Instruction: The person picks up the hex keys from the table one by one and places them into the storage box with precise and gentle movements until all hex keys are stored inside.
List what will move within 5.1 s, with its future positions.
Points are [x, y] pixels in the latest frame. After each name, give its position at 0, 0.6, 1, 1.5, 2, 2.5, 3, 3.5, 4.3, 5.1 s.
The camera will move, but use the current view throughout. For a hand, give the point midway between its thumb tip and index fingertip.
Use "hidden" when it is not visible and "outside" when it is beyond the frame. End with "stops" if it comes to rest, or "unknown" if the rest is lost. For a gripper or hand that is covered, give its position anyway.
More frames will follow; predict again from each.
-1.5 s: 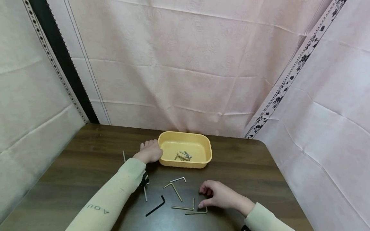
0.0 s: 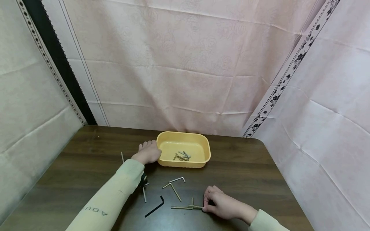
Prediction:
gold hex key: [198, 207] [201, 166] [194, 151] [186, 147] [184, 147] [184, 149] stops
right hand: [203, 209] [205, 171] [198, 157] [190, 152] [189, 153] [189, 154] [187, 150] [186, 155] [187, 191] [186, 205]

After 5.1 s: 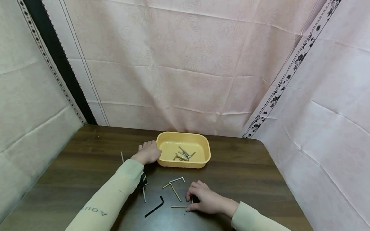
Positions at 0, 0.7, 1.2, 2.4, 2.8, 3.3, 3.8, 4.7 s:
gold hex key: [183, 207] [189, 198] [191, 195] [190, 148] [188, 144] [184, 146] [184, 150] [184, 151]
right hand: [186, 205] [193, 200] [195, 197] [193, 153] [191, 149] [187, 151] [187, 152] [185, 160]

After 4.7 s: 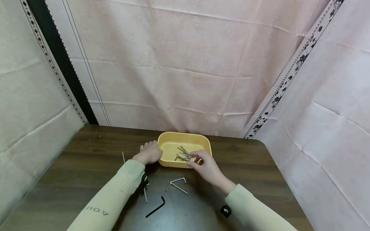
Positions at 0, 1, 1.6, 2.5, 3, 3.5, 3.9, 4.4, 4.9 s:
gold hex key: [177, 187] [177, 187] [176, 189] [183, 167] [187, 148] stops
right hand: [186, 160] [180, 191] [181, 191] [188, 170] [193, 152] stops

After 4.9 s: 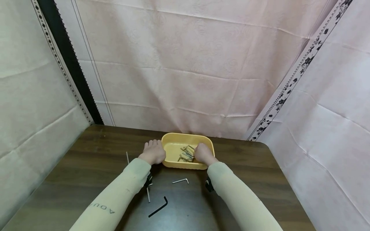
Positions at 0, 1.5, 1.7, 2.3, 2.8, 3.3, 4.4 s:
silver hex key: [182, 180] [182, 180] [182, 180] [182, 180] [181, 182] [180, 190] [185, 173]
right hand: [196, 152] [191, 166] [190, 173] [184, 181] [182, 184] [183, 186] [190, 173]

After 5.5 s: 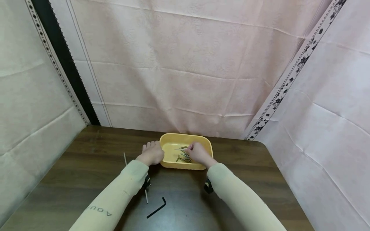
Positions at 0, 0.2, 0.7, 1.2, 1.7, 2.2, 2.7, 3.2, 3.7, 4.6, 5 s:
silver hex key: [182, 150] [180, 151] [177, 154] stops
right hand: [186, 153] [185, 153] [182, 155] [182, 153] [194, 145] [205, 146] [196, 158] [178, 187] [164, 196] [163, 205] [168, 206]

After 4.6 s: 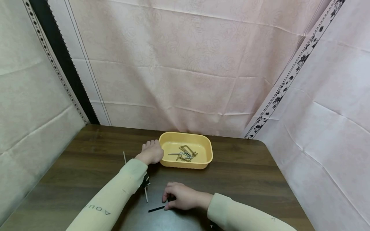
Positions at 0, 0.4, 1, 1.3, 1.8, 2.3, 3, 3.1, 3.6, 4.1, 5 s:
black hex key: [160, 209] [163, 206] [177, 187] [182, 173] [184, 152] [180, 148] [177, 152] stops
left hand: [158, 147] [158, 148] [158, 148] [158, 148] [158, 147] [159, 147] [159, 148] [159, 148] [158, 148] [155, 156] [148, 190]
right hand: [163, 205] [167, 206] [182, 189] [186, 176] [188, 156] [184, 153] [182, 154] [182, 152] [204, 144] [208, 148] [210, 152]

